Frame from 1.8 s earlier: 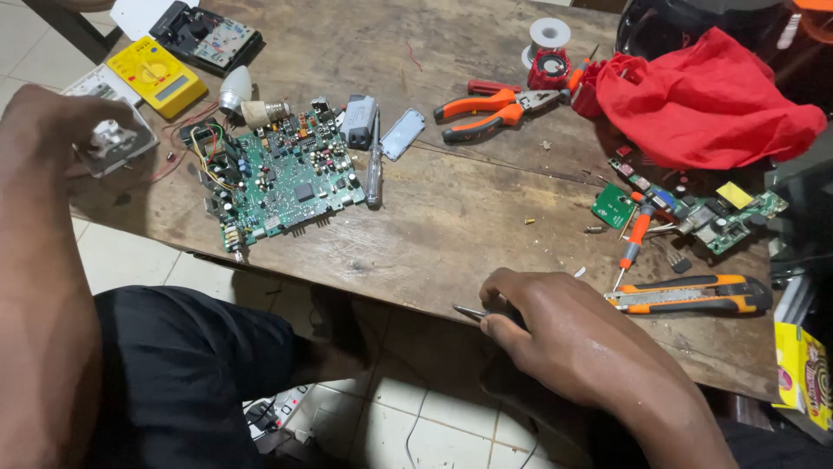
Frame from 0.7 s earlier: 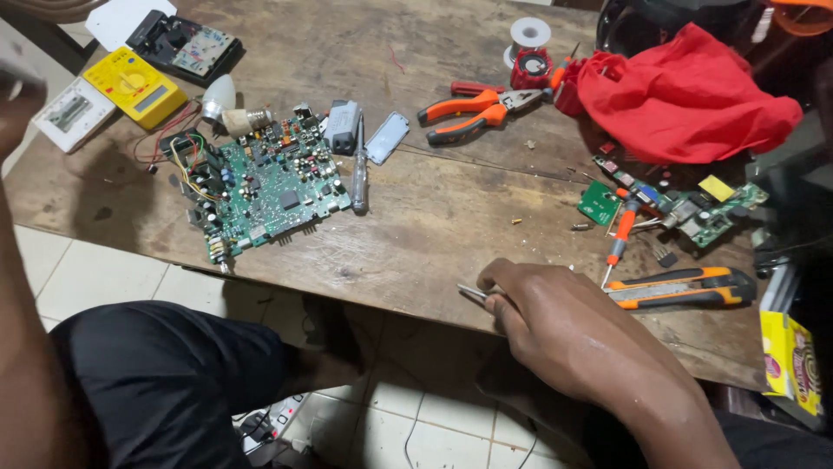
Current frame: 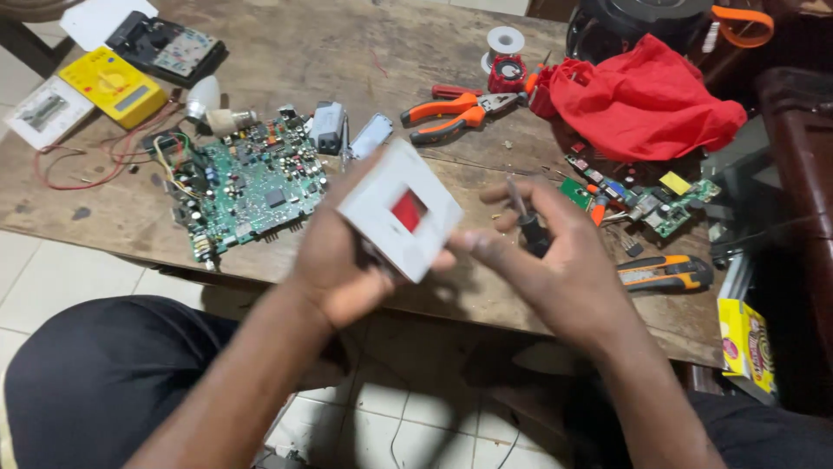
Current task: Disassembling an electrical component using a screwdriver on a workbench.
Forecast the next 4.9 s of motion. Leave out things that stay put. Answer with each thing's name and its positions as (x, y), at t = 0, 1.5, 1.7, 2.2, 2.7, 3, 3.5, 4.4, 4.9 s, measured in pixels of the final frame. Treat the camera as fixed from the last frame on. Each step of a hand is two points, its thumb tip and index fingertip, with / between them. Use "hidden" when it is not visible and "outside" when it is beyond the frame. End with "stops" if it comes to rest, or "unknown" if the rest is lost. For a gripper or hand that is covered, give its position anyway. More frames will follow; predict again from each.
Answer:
switch module with red rocker and gray frame: (407, 211) (413, 232) (414, 231) (426, 242) (436, 255) (460, 230) (442, 240) (423, 226) (410, 208)
white square switch faceplate: (401, 210) (460, 178) stops
black-handled screwdriver: (531, 228) (483, 235) (474, 246) (493, 227) (495, 231) (527, 211) (494, 231) (480, 228) (480, 232)
left hand: (371, 152)/(419, 168) (396, 192)/(447, 186) (394, 193)/(446, 188) (431, 212)/(469, 195) (445, 244)/(489, 208) (454, 248)/(465, 224) (440, 249)/(429, 250) (421, 218)/(411, 228) (323, 179)/(415, 194)
right hand: (473, 241)/(482, 200) (468, 250)/(458, 240) (453, 254)/(444, 242) (456, 247)/(476, 229) (453, 254)/(459, 233) (476, 227)/(486, 222) (459, 236)/(465, 215) (455, 236)/(456, 201) (424, 256)/(436, 196)

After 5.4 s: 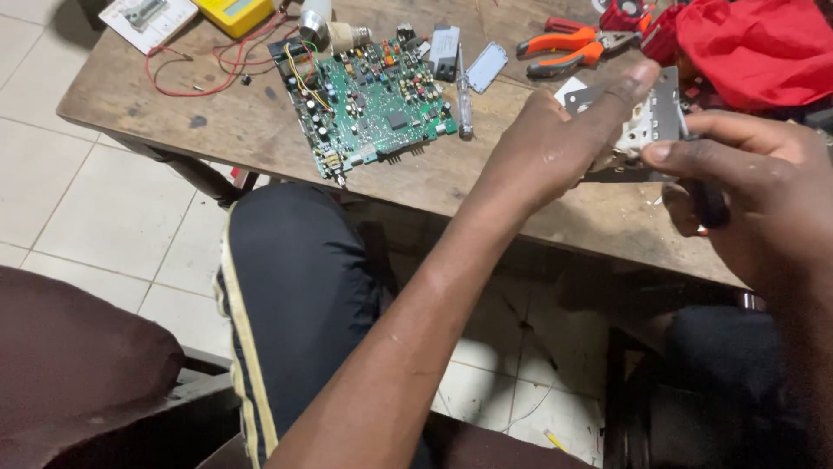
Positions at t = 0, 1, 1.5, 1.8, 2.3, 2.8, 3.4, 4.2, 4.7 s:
switch module with red rocker and gray frame: (638, 124) (576, 182) (567, 195) (568, 193) (568, 182) (566, 155) (545, 187) (536, 187) (535, 190)
black-handled screwdriver: (702, 193) (672, 208) (659, 186) (662, 189) (672, 167) (691, 146) (654, 175) (624, 186) (608, 190)
left hand: (650, 77)/(634, 125) (561, 149)/(547, 176) (551, 158)/(534, 186) (548, 158)/(541, 178) (549, 149)/(545, 165) (552, 107)/(548, 128) (540, 115)/(541, 150) (526, 122)/(509, 157) (529, 130)/(506, 158)
right hand: (646, 155)/(643, 145) (649, 209)/(649, 181) (644, 198)/(648, 176) (634, 191)/(640, 180) (634, 167)/(650, 159) (663, 139)/(666, 139) (622, 166)/(635, 166) (592, 186)/(606, 174) (606, 186)/(593, 183)

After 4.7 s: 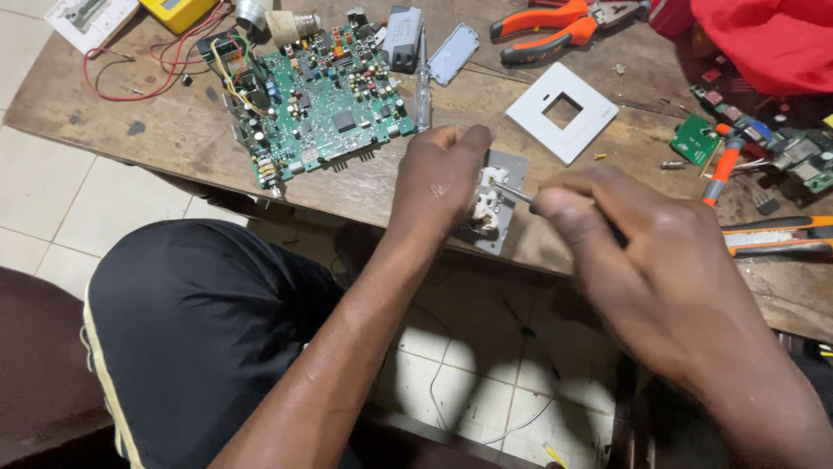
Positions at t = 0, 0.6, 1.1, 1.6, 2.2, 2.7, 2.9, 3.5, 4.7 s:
switch module with red rocker and gray frame: (491, 202) (487, 203) (500, 213) (510, 226) (507, 221) (511, 225) (500, 229) (509, 226) (500, 220)
black-handled screwdriver: (557, 212) (532, 205) (562, 247) (535, 242) (537, 244) (555, 261) (545, 262) (564, 278) (554, 258)
left hand: (485, 130)/(455, 166) (497, 136)/(465, 162) (495, 144)/(464, 170) (505, 157)/(490, 182) (499, 146)/(474, 182) (503, 149)/(475, 184) (499, 155)/(472, 191) (501, 147)/(470, 187) (502, 141)/(468, 179)
right hand: (549, 209)/(544, 201) (557, 234)/(532, 198) (558, 222)/(541, 218) (543, 255)/(530, 249) (530, 248)/(526, 227) (543, 238)/(533, 233) (525, 260)/(514, 239) (544, 236)/(533, 256) (544, 228)/(528, 226)

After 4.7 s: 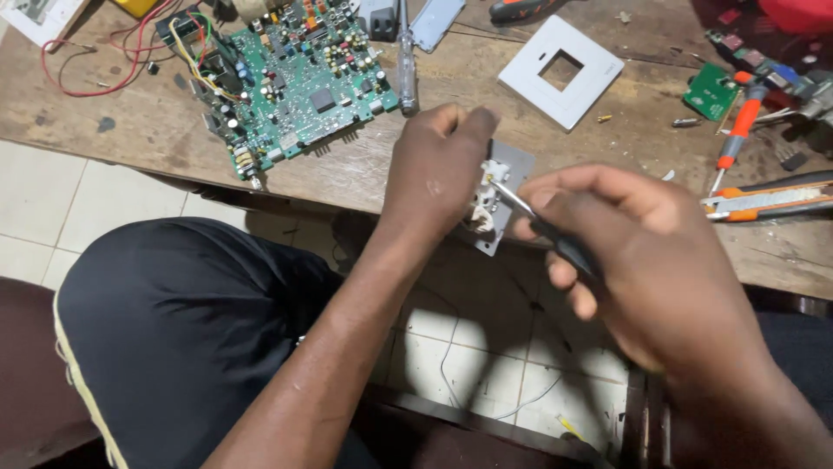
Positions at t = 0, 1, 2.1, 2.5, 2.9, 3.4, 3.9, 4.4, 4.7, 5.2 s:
switch module with red rocker and gray frame: (493, 197) (505, 195) (517, 203) (519, 203) (519, 203) (512, 201) (514, 209) (514, 207) (514, 202) (524, 194)
black-handled screwdriver: (554, 234) (567, 241) (545, 216) (558, 221) (577, 245) (542, 214) (557, 240) (577, 261) (561, 228) (569, 226)
left hand: (491, 108)/(456, 154) (490, 113)/(470, 160) (496, 119)/(493, 165) (497, 122)/(476, 164) (499, 122)/(480, 165) (503, 120)/(472, 161) (505, 127)/(478, 166) (509, 121)/(478, 166) (508, 117)/(476, 162) (504, 111)/(483, 158)
right hand: (542, 202)/(524, 202) (542, 204)/(526, 225) (563, 225)/(562, 265) (568, 232)/(543, 215) (561, 212)/(543, 214) (551, 219)/(533, 201) (551, 229)/(531, 215) (542, 221)/(544, 233) (532, 233)/(530, 203) (546, 238)/(535, 197)

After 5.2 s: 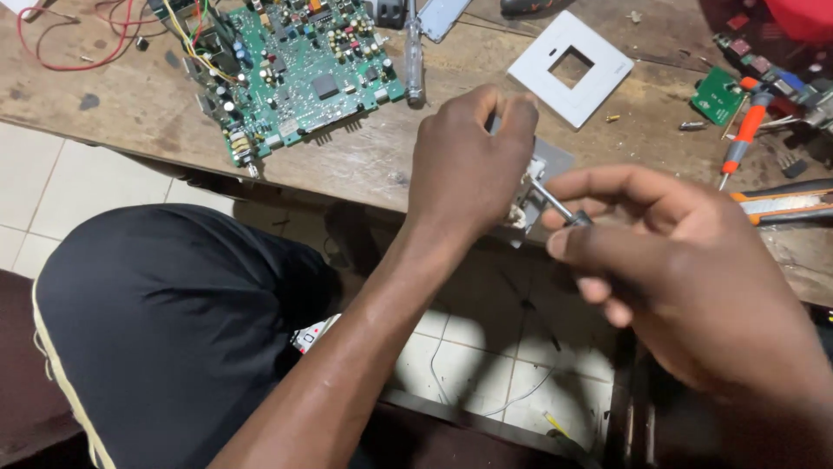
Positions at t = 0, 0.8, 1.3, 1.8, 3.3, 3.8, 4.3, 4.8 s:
black-handled screwdriver: (581, 224) (578, 231) (597, 261) (585, 236) (604, 261) (588, 251) (581, 222) (596, 220)
left hand: (518, 103)/(494, 151) (527, 100)/(495, 150) (532, 110)/(497, 155) (536, 105)/(501, 151) (541, 104)/(506, 149) (543, 106)/(509, 151) (536, 77)/(519, 142) (526, 69)/(529, 124)
right hand: (557, 236)/(545, 193) (560, 244)/(550, 202) (562, 217)/(558, 210) (559, 224)/(556, 189) (565, 224)/(554, 200) (564, 225)/(550, 205) (567, 212)/(565, 202) (567, 233)/(560, 191)

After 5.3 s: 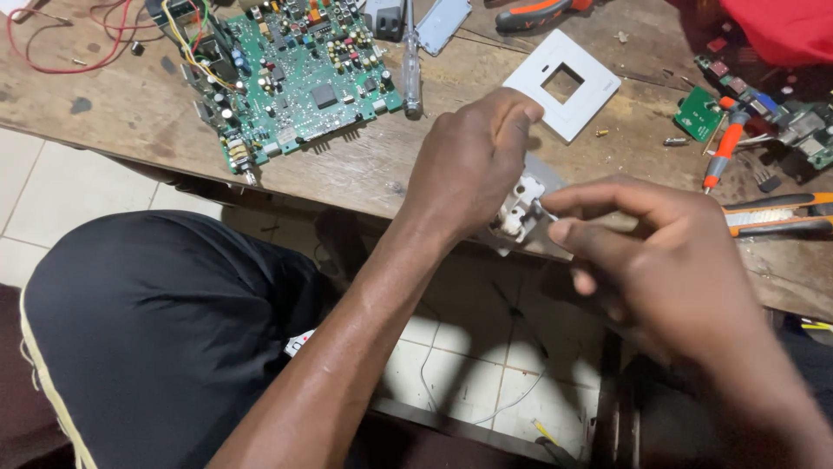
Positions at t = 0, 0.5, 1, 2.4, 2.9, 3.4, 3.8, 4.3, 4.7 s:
black-handled screwdriver: (565, 227) (588, 233) (590, 254) (587, 239) (592, 265) (588, 229) (587, 241) (589, 228) (603, 224)
left hand: (531, 111)/(543, 128) (549, 87)/(519, 143) (552, 106)/(512, 160) (533, 88)/(527, 153) (540, 106)/(537, 159) (540, 115)/(531, 153) (539, 107)/(530, 154) (535, 91)/(529, 144) (539, 93)/(534, 143)
right hand: (560, 234)/(547, 210) (570, 228)/(548, 196) (573, 226)/(558, 213) (557, 236)/(559, 212) (563, 233)/(558, 225) (556, 222)/(557, 213) (553, 260)/(558, 215) (564, 232)/(556, 197) (583, 223)/(593, 200)

